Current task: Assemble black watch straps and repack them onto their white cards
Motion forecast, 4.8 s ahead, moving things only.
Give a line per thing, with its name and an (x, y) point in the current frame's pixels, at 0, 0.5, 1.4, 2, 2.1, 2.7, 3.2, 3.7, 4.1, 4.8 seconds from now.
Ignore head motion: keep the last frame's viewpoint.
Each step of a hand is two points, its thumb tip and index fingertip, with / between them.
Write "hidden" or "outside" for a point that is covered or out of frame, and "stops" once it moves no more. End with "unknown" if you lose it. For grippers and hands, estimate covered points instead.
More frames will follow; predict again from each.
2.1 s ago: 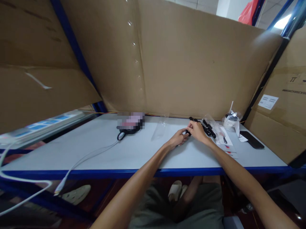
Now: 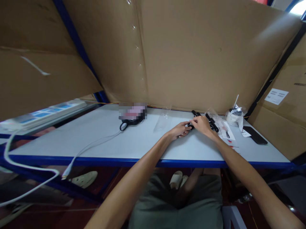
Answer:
left hand: (193, 129)/(194, 125) (193, 129)/(193, 127) (192, 128)/(192, 127) (188, 122)/(186, 126) (188, 122)/(186, 126) (190, 122)/(188, 126) (189, 121)/(187, 126) (188, 122)/(187, 126) (187, 123)/(187, 128) (186, 123)/(187, 126)
right hand: (190, 120)/(192, 126) (191, 119)/(193, 125) (194, 115)/(195, 123) (193, 123)/(192, 123) (192, 123)/(192, 123) (191, 123)/(192, 124) (190, 123)/(192, 124) (194, 119)/(194, 121) (196, 115)/(194, 119) (190, 121)/(189, 123)

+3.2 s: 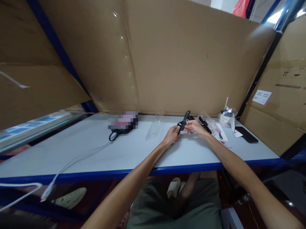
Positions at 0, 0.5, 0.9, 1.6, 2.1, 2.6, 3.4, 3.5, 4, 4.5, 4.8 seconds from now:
left hand: (182, 125)/(181, 130) (181, 126)/(180, 131) (180, 127)/(180, 133) (179, 128)/(181, 130) (178, 128)/(180, 130) (178, 128)/(180, 130) (180, 130)/(180, 131) (179, 128)/(180, 131) (176, 125)/(177, 129) (184, 127)/(182, 131) (180, 125)/(179, 129)
right hand: (183, 127)/(185, 128) (187, 123)/(187, 125) (189, 119)/(187, 123) (183, 125)/(183, 127) (184, 125)/(180, 125) (183, 125)/(181, 126) (183, 124)/(182, 131) (184, 119)/(184, 129) (185, 120)/(183, 127) (181, 120)/(184, 128) (186, 115)/(184, 125)

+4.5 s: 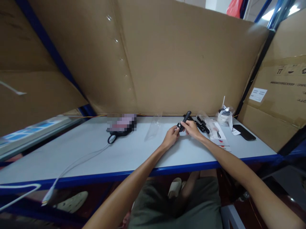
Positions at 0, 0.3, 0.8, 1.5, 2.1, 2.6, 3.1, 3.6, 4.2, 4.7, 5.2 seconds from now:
left hand: (182, 127)/(180, 131) (177, 125)/(177, 129) (175, 124)/(176, 129) (180, 126)/(180, 131) (182, 126)/(180, 132) (178, 123)/(176, 129) (178, 123)/(178, 129) (180, 126)/(179, 131) (182, 127)/(179, 132) stops
right hand: (179, 120)/(182, 128) (184, 116)/(182, 125) (182, 118)/(181, 127) (179, 120)/(183, 130) (179, 120)/(183, 129) (179, 123)/(181, 127) (180, 125)/(181, 126) (180, 123)/(182, 126) (180, 122)/(183, 128) (181, 123)/(182, 129) (185, 121)/(186, 131)

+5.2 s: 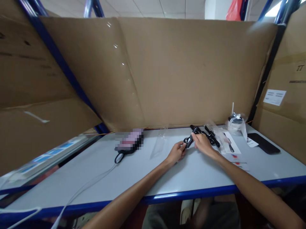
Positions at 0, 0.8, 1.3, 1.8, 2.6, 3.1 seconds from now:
right hand: (191, 133)/(193, 144) (194, 136)/(196, 141) (194, 136)/(195, 139) (195, 136)/(194, 138) (196, 132)/(194, 133) (199, 128)/(200, 133)

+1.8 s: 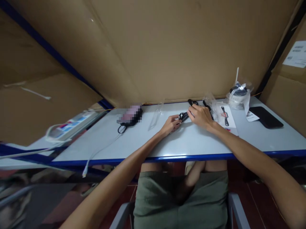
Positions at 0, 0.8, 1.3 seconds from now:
right hand: (187, 111)/(188, 112) (188, 107)/(188, 108) (191, 102)/(194, 107)

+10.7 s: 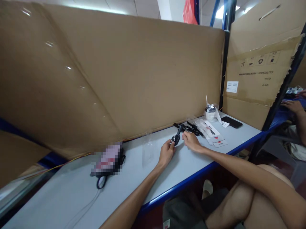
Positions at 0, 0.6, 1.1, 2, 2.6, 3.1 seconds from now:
right hand: (183, 135)/(182, 141) (175, 140)/(174, 146) (174, 140)/(173, 147) stops

